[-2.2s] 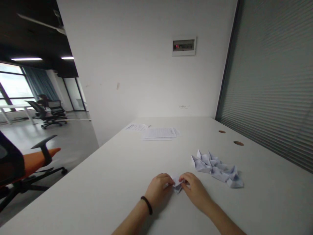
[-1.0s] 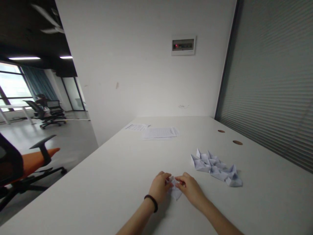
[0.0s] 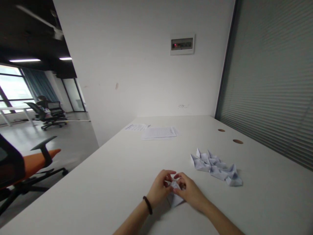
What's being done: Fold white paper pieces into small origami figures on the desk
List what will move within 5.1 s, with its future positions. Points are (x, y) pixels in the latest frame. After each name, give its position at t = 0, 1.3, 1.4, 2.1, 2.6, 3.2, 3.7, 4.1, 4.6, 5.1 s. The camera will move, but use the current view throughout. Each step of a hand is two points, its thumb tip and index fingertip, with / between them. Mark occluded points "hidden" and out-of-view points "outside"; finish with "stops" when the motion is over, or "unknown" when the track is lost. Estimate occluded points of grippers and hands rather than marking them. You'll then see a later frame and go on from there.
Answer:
white origami paper boat: (175, 192) (176, 189) (177, 187) (179, 188) (177, 186) (176, 184) (175, 180) (174, 177) (175, 176) (189, 163)
left hand: (169, 190)/(175, 174) (175, 188)/(177, 191) (175, 187)/(176, 190) (174, 189)/(176, 189) (174, 191)/(175, 184) (172, 183)/(174, 184) (166, 177)/(168, 180) (161, 175)/(160, 179) (164, 176)/(165, 166) (162, 179)/(165, 171)
right hand: (175, 190)/(174, 180) (179, 191)/(179, 196) (178, 188)/(179, 193) (181, 188)/(178, 183) (180, 190)/(178, 184) (178, 182)/(177, 182) (183, 177)/(182, 179) (188, 176)/(188, 180) (186, 176)/(185, 176) (196, 166)/(197, 166)

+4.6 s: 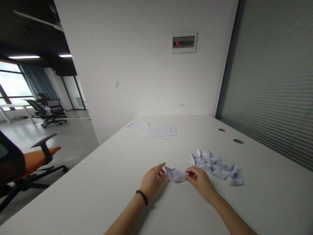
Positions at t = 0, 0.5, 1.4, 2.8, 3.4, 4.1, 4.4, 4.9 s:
white origami paper boat: (176, 175) (190, 162) (189, 161) (189, 161) (183, 169) (177, 187) (178, 176) (176, 182)
right hand: (187, 175)/(185, 175) (197, 165)/(198, 165) unknown

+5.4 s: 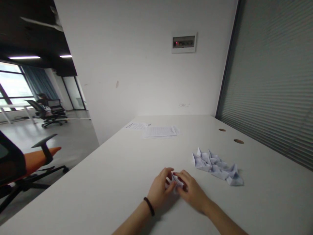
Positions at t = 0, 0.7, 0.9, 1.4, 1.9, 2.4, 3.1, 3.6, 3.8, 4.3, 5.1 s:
left hand: (174, 183)/(175, 173) (169, 180)/(175, 175) (167, 181)/(174, 184) (166, 183)/(173, 174) (168, 188)/(174, 192) (174, 190)/(174, 179) (168, 180)/(171, 175) (169, 182)/(172, 190) (172, 190)/(172, 187) (178, 191)/(176, 183) (172, 183)/(172, 187)
right hand: (179, 186)/(172, 176) (182, 181)/(178, 180) (185, 183)/(179, 183) (185, 187)/(178, 181) (188, 188)/(179, 190) (181, 187)/(175, 179) (180, 182)/(175, 171) (181, 185)/(178, 190) (180, 189)/(177, 186) (179, 187)/(174, 171) (178, 183)/(174, 173)

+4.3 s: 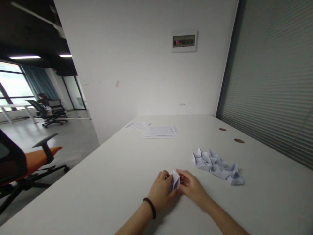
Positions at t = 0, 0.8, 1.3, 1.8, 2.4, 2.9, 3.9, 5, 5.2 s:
white origami paper boat: (176, 180) (175, 181) (176, 175) (180, 176) (179, 177) (180, 178) (175, 181) (180, 191) (176, 178)
left hand: (178, 190)/(176, 182) (172, 183)/(173, 187) (172, 179)/(175, 175) (174, 180)/(183, 173) (180, 190)/(179, 167) (172, 178)/(180, 166) (166, 184)/(169, 178) (184, 220)/(182, 180) (175, 186)/(178, 170)
right hand: (180, 186)/(175, 171) (178, 183)/(175, 172) (180, 178)/(177, 173) (183, 180)/(179, 165) (183, 181)/(178, 163) (184, 178)/(179, 167) (185, 185)/(181, 180) (183, 178)/(180, 173) (185, 179)/(179, 168)

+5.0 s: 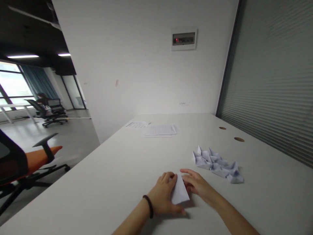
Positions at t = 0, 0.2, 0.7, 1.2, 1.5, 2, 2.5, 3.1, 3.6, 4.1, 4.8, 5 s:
white origami paper boat: (179, 189) (176, 176) (177, 178) (177, 185) (177, 185) (181, 184) (174, 173) (174, 164) (174, 170) (175, 178) stops
left hand: (184, 217)/(181, 178) (175, 184)/(178, 169) (169, 169)/(167, 160) (170, 181)/(170, 176) (166, 182)/(170, 176) (184, 214)/(181, 184) (171, 181)/(174, 168) (168, 171)/(171, 158) (161, 175)/(172, 167) (168, 183)/(172, 182) (166, 190)/(167, 175) (165, 187)/(168, 175)
right hand: (183, 176)/(180, 171) (185, 177)/(179, 167) (184, 175)/(181, 163) (182, 183)/(179, 172) (184, 183)/(182, 178) (192, 190)/(181, 185) (181, 177)/(177, 165) (173, 186)/(171, 169) (188, 173)/(182, 162) (186, 181)/(180, 176) (186, 190)/(180, 179) (186, 187)/(181, 180)

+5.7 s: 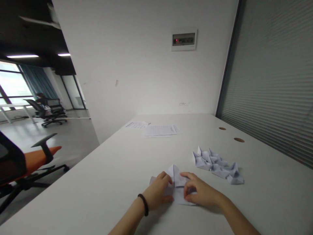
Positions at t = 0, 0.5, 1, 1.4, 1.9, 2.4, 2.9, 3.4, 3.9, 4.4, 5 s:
white origami paper boat: (175, 186) (175, 177) (176, 178) (178, 185) (178, 180) (179, 179) (173, 166) (181, 182) (179, 191) (184, 188) (173, 190)
left hand: (173, 201)/(174, 185) (175, 184)/(178, 171) (153, 160)/(152, 151) (170, 185)/(170, 172) (167, 187)/(168, 186) (182, 204)/(178, 176) (168, 171)/(174, 166) (151, 159)/(149, 150) (178, 195)/(177, 175) (174, 193)/(176, 172) (166, 173)/(174, 171)
right hand: (189, 199)/(185, 197) (191, 169)/(189, 163) (184, 175)/(183, 163) (186, 190)/(182, 173) (196, 188)/(188, 187) (188, 185)/(187, 180) (189, 167)/(191, 166) (191, 174)/(188, 168) (179, 193)/(177, 174) (194, 172)/(185, 163) (177, 189)/(173, 173)

